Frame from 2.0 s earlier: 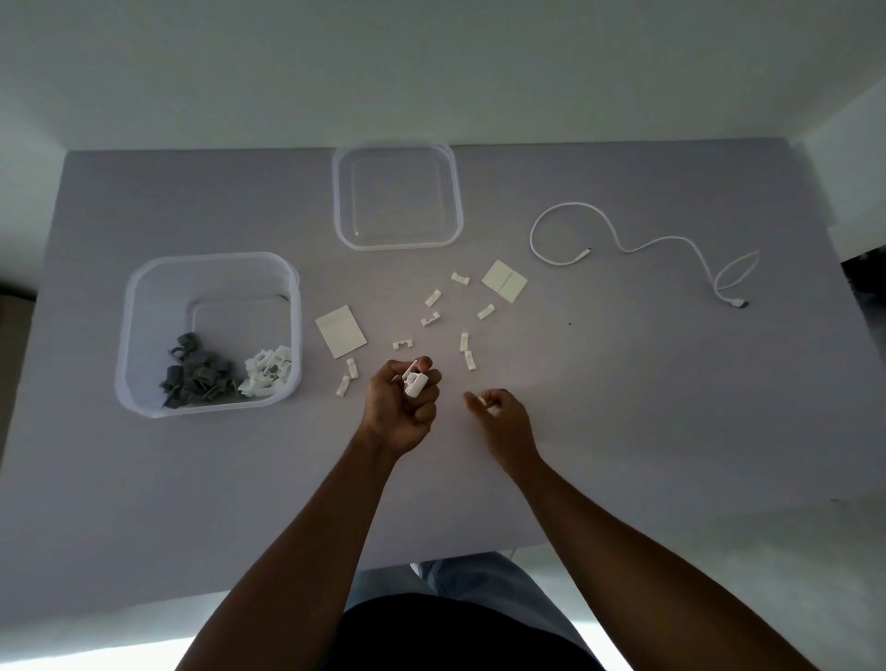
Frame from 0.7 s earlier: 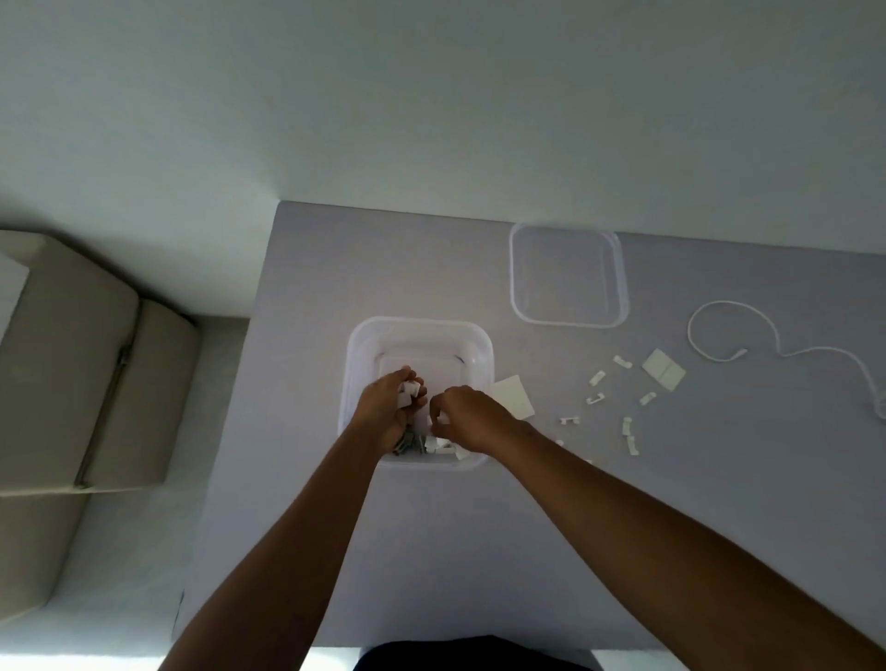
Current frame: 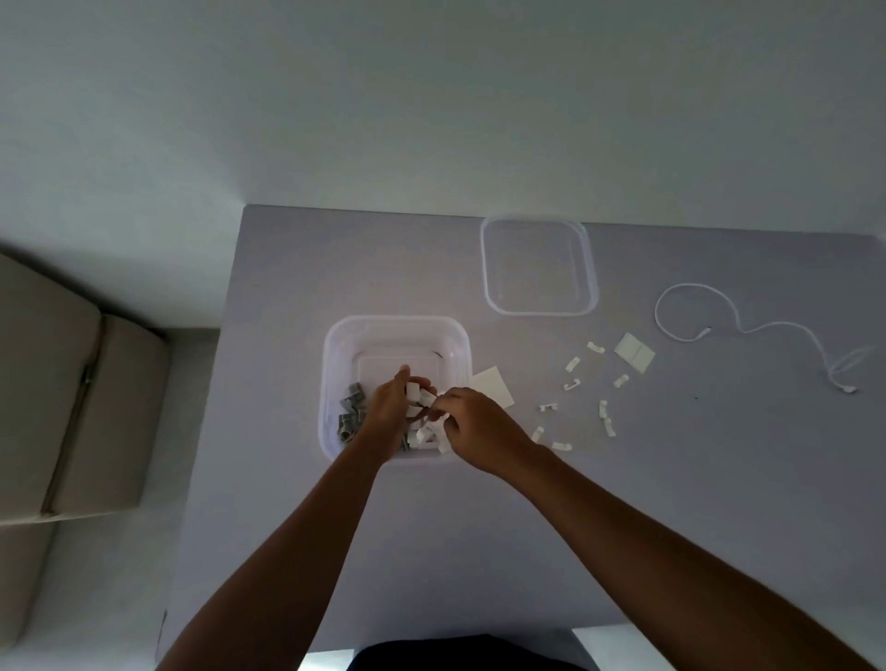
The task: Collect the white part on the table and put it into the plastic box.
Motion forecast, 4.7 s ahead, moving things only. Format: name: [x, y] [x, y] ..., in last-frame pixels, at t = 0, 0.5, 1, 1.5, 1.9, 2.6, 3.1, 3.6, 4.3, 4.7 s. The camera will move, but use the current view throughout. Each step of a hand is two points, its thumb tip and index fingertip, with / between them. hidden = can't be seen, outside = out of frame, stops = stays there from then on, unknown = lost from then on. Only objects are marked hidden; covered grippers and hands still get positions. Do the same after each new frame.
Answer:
handful of white plastic parts: [418, 398] [447, 407] stops
small white clip: [548, 407] [548, 407] [548, 407] [548, 407] [548, 407] [548, 407] [557, 402] [576, 392] hidden hidden
small white clip: [604, 408] [604, 408] [604, 408] [604, 408] [604, 408] [604, 408] [604, 408] [604, 408] [624, 403] hidden
small white clip: [609, 427] [609, 427] [609, 427] [609, 427] [609, 427] [608, 433] [607, 437] [644, 436] hidden hidden
left hand: [404, 368]/[434, 388] [437, 373]/[460, 393] [446, 374]/[456, 387] [530, 421]/[535, 406] [541, 440]/[538, 431] [548, 406]/[548, 412] [560, 402]/[550, 410] [583, 388]/[589, 396] [581, 385]/[577, 392] [599, 355]/[588, 377]
right hand: [451, 416]/[436, 413] [475, 432]/[471, 426] [485, 434]/[483, 427] [568, 447]/[548, 430] [576, 452]/[569, 441] [610, 422]/[613, 414] [612, 426]/[618, 429] [642, 416]/[642, 418] [617, 400]/[621, 409] [658, 381]/[657, 397]

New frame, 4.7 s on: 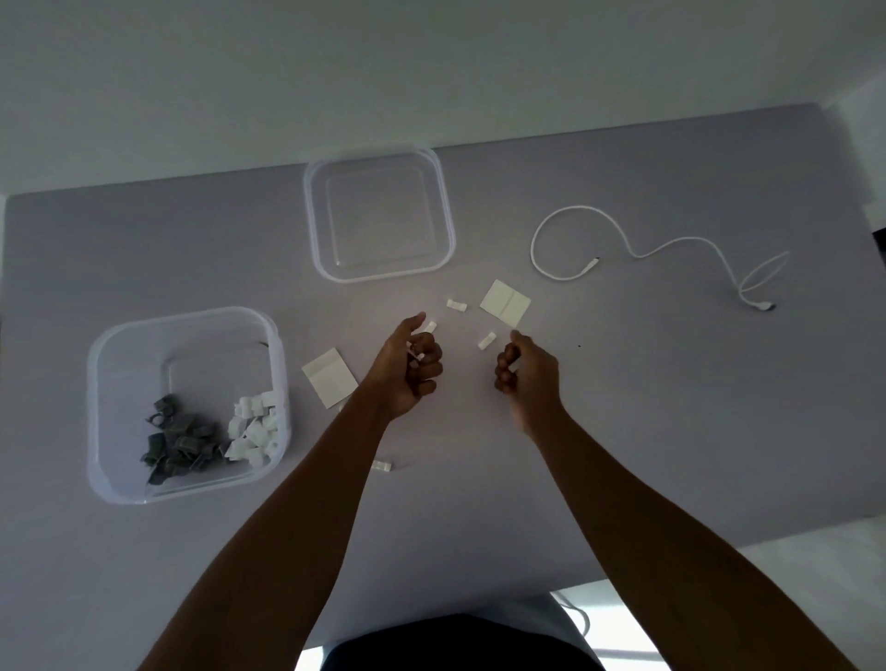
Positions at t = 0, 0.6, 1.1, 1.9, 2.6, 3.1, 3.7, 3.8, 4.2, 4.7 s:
small white clip: [457, 304] [457, 304] [457, 304] [457, 304] [457, 304] [457, 304] [457, 304] [457, 304] [460, 302] [428, 312]
small white clip: [486, 340] [481, 342] [508, 353] hidden hidden hidden hidden hidden hidden hidden
small white clip: hidden hidden hidden hidden [344, 434] [338, 437] [318, 445] hidden hidden hidden
small white clip: [382, 466] [382, 466] [382, 466] [384, 462] [428, 437] hidden hidden hidden hidden hidden
left hand: [430, 321]/[415, 351] [440, 332]/[414, 323] [439, 329]/[439, 345] [363, 403]/[350, 422] [341, 434]/[333, 441] [334, 441]/[332, 451] [339, 410]/[324, 441] [343, 406]/[337, 429] [348, 399]/[336, 419] [356, 394]/[358, 417]
right hand: [513, 338]/[508, 359] [474, 349]/[491, 335] [509, 353]/[500, 355] [381, 470]/[392, 460] [425, 436]/[434, 447] [410, 412]/[420, 440] [416, 361]/[415, 384] [430, 343]/[431, 362] [449, 307]/[456, 295] [420, 306]/[423, 315]

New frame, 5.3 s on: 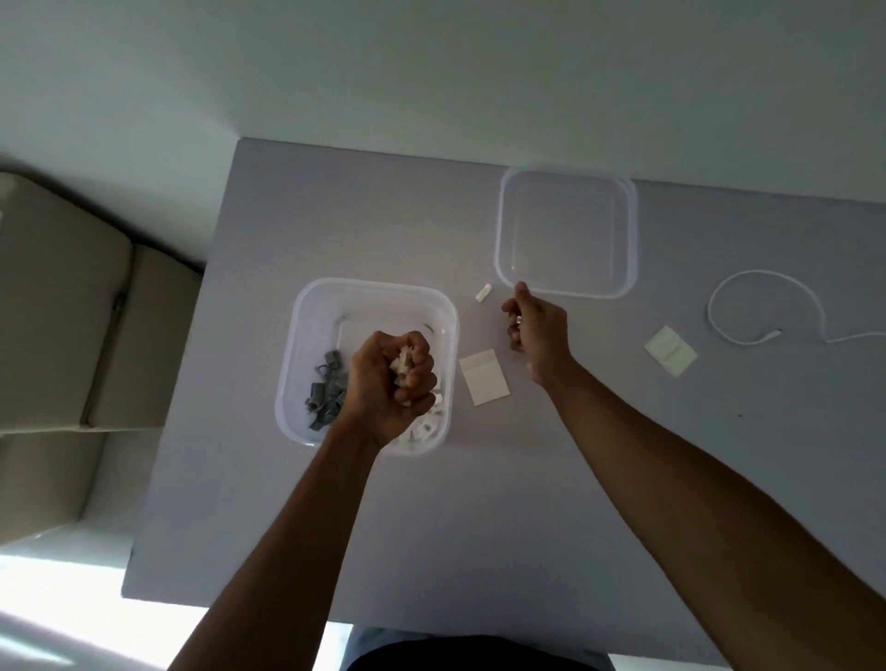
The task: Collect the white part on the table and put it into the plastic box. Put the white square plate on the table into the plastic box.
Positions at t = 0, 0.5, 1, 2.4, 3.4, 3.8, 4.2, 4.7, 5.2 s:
white square plate: [485, 376] [485, 376] [485, 376] [485, 376] [485, 376] [485, 376] [489, 384] [494, 392] [470, 356]
white square plate: [671, 351] [671, 351] [671, 351] [671, 351] [671, 351] [671, 351] [658, 342] [623, 365] [543, 369]
small white clip: [483, 292] [481, 295] [494, 298] [361, 319] hidden hidden hidden hidden hidden
left hand: [407, 339]/[412, 362] [358, 324]/[363, 347] [383, 314]/[375, 343] [303, 295]/[309, 280] [338, 295]/[333, 273] [489, 379]/[491, 342] [501, 392]/[508, 359] [496, 389]/[502, 355] [483, 356]/[484, 357]
right hand: [514, 289]/[505, 308] [480, 296]/[489, 304] [497, 307]/[497, 317] [375, 316]/[365, 321] [402, 343]/[390, 319] [593, 359]/[587, 346] [654, 358]/[678, 332] [626, 371]/[653, 356] [579, 373]/[571, 372]

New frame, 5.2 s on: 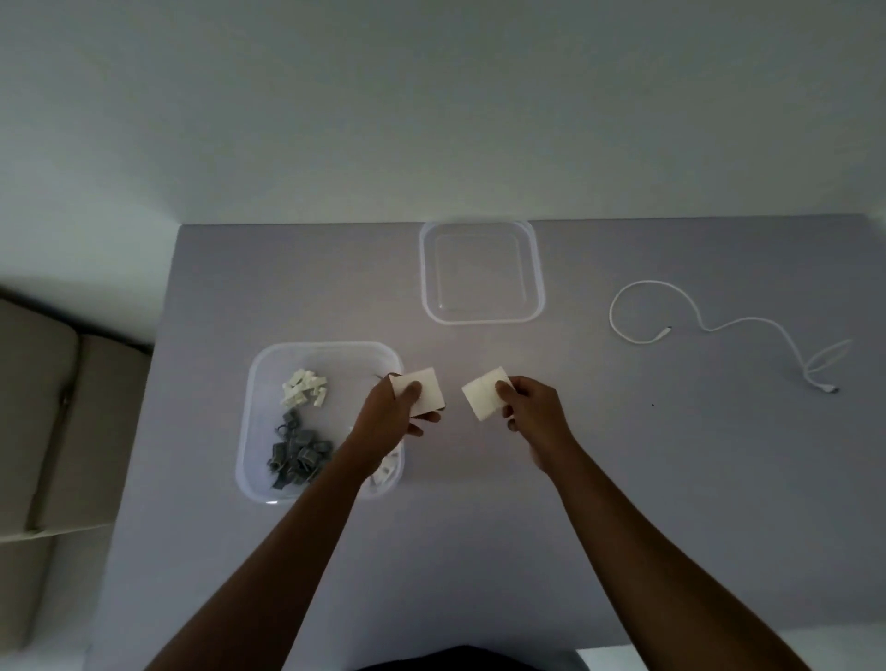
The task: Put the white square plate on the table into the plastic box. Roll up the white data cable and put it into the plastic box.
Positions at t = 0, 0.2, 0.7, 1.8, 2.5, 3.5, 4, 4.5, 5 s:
clear plastic box: [323, 421] [323, 421] [323, 421] [353, 430] [500, 429] stops
white data cable: [717, 328] [717, 328] [717, 328] [717, 328] [717, 328] [830, 364] [745, 341] [865, 324] outside
white square plate: [418, 392] [364, 388] [363, 394] [431, 396] stops
white square plate: [487, 393] [447, 381] [401, 391] [462, 395] stops
left hand: [412, 386]/[415, 387] [337, 388]/[342, 390] [309, 397]/[313, 400] [307, 406]/[286, 379] [481, 384]/[447, 358] [697, 340]/[705, 320] outside/[879, 404] outside outside
right hand: [499, 387]/[494, 389] [440, 380]/[435, 378] [376, 388]/[371, 386] [429, 416]/[437, 391] [578, 390]/[582, 385] [794, 296]/[802, 338] [877, 277]/[851, 328] outside outside

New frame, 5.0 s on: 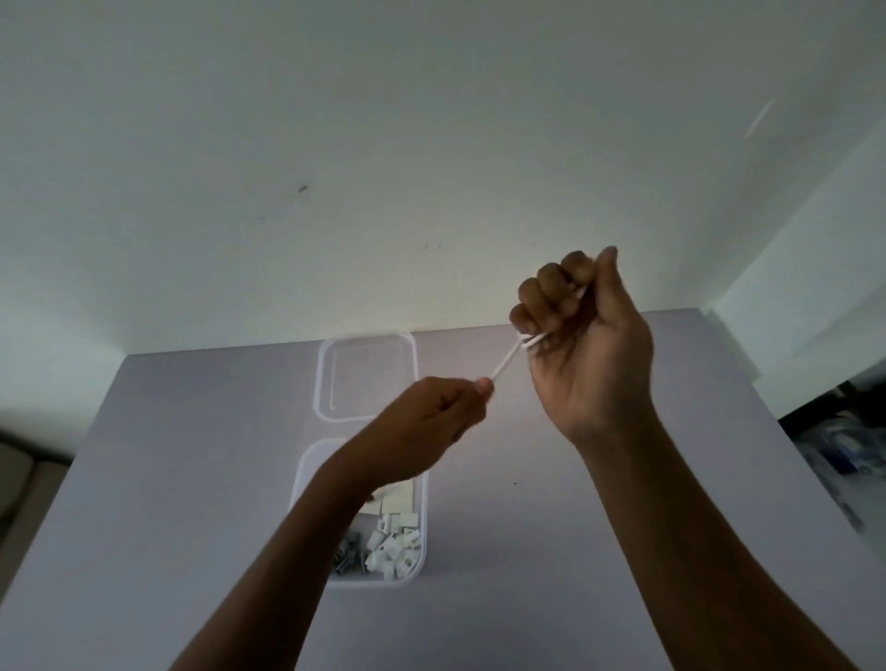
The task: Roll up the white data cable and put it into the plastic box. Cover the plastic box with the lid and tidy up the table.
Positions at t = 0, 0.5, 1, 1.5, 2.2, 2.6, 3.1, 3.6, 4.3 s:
white data cable: [523, 342] [516, 348] [487, 406] [500, 398] [481, 372] [470, 383] [390, 442] [359, 506] [354, 512]
left hand: [489, 382]/[463, 430] [474, 368]/[448, 420] [442, 380]/[451, 382] [467, 368]/[483, 354] [454, 356]/[460, 346] [440, 371]/[462, 376] [383, 434]/[383, 440] [345, 497]/[343, 507] [316, 393]/[313, 397]
right hand: [559, 268]/[538, 313] [560, 261]/[565, 293] [473, 373]/[491, 418] [503, 367]/[526, 396] [495, 361]/[482, 382] [483, 372]/[471, 365] [398, 429]/[403, 424] [368, 496]/[374, 491] [380, 406]/[381, 414]

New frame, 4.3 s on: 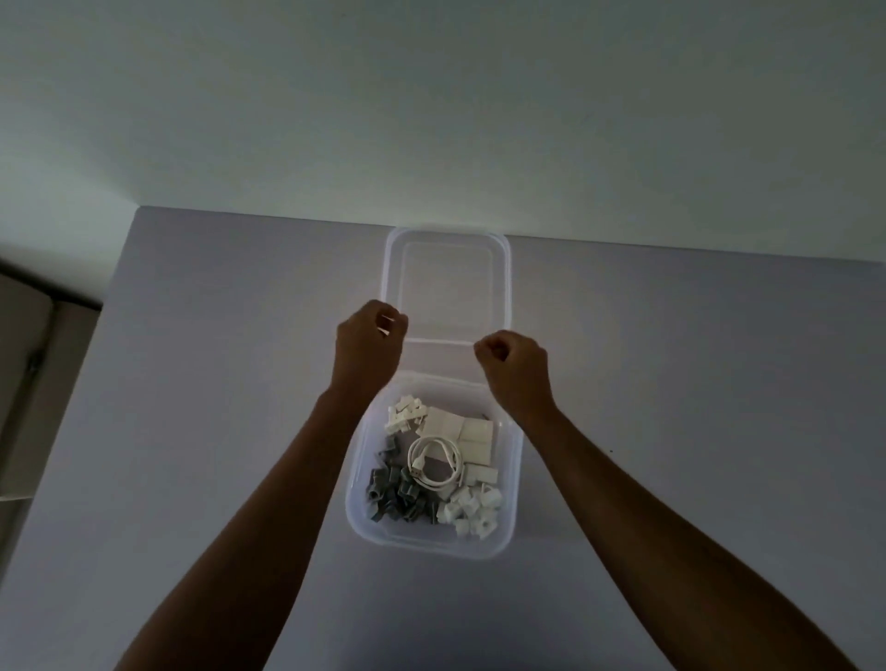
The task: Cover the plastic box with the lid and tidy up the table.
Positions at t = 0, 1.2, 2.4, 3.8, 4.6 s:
clear plastic lid: [446, 286] [507, 310] [441, 459] [432, 452] [432, 455]
left hand: [402, 316]/[395, 317] [388, 331]/[396, 295] [388, 406]/[372, 398] [375, 406]/[365, 409] [375, 430]/[357, 427]
right hand: [482, 345]/[481, 356] [637, 302]/[622, 308] [508, 464]/[515, 485] [496, 456]/[503, 473] [493, 483]/[492, 497]

